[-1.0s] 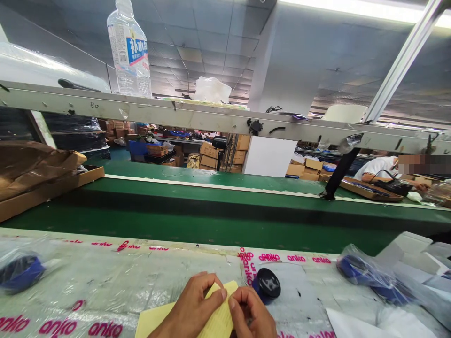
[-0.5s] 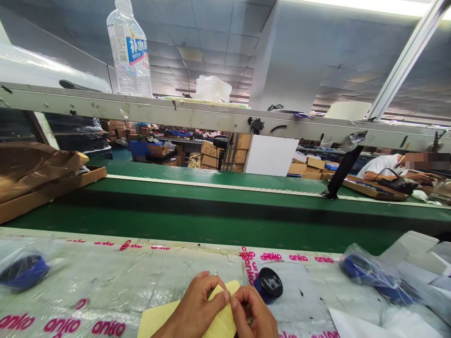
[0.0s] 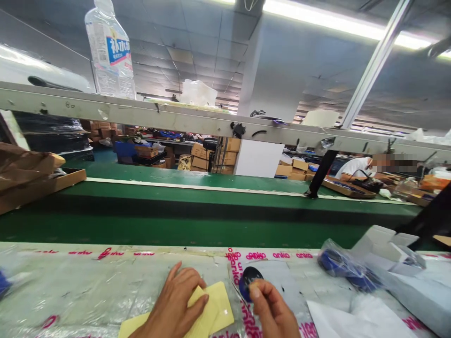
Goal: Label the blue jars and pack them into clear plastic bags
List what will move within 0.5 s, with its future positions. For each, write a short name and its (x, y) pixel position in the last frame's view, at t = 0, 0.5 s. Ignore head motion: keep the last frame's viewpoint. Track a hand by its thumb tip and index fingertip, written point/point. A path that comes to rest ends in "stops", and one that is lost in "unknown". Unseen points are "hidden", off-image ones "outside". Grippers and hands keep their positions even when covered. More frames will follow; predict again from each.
yellow label sheet: (202, 317) (185, 306)
left hand: (206, 293)/(206, 291) (256, 319)/(248, 271)
right hand: (263, 284)/(258, 288) (281, 277)/(267, 271)

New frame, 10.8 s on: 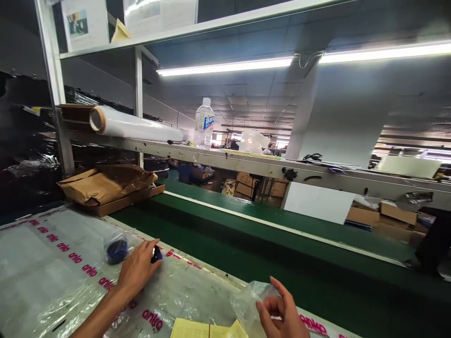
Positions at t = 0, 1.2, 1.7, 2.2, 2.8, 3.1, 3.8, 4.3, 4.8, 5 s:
blue jar with black lid: (156, 253) (221, 293) (221, 293) (221, 289) (224, 278) (227, 278) (226, 285) (229, 280) (227, 298) (229, 296)
clear plastic bag: (252, 306) (244, 261) (239, 263) (224, 276) (227, 266) (226, 263) (226, 284) (229, 281) (227, 298) (227, 295)
left hand: (157, 258)/(160, 241) (226, 277)/(226, 267) (214, 272)/(216, 277) (211, 288)/(209, 293) (214, 287)/(217, 287) (217, 287)/(221, 286) (215, 272)/(217, 276) (215, 271)/(218, 275) (219, 270)/(219, 273) (224, 313)/(223, 271)
right hand: (261, 292)/(270, 280) (233, 270)/(234, 253) (234, 283)/(228, 265) (234, 304)/(219, 288) (232, 284)/(228, 263) (235, 279)/(236, 259) (242, 271)/(244, 254) (242, 265)/(244, 246) (239, 268)/(244, 254) (241, 267)/(246, 255)

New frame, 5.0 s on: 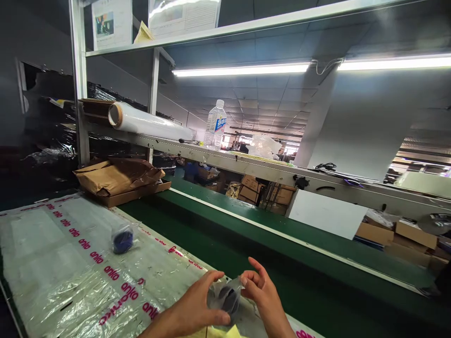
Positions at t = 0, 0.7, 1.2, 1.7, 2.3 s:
left hand: (223, 316)/(224, 273) (221, 305)/(220, 302) (219, 279)/(214, 289) (219, 311)/(222, 309) (220, 315)/(219, 270)
right hand: (244, 272)/(249, 260) (259, 282)/(257, 291) (271, 282)/(269, 303) (278, 282)/(270, 301) (262, 287)/(254, 302)

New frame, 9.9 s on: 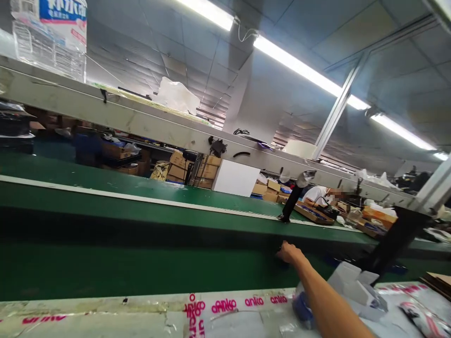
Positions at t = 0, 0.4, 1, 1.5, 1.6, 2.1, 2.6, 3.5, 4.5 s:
blue jar with black lid: hidden (232, 283) outside outside outside outside outside outside outside

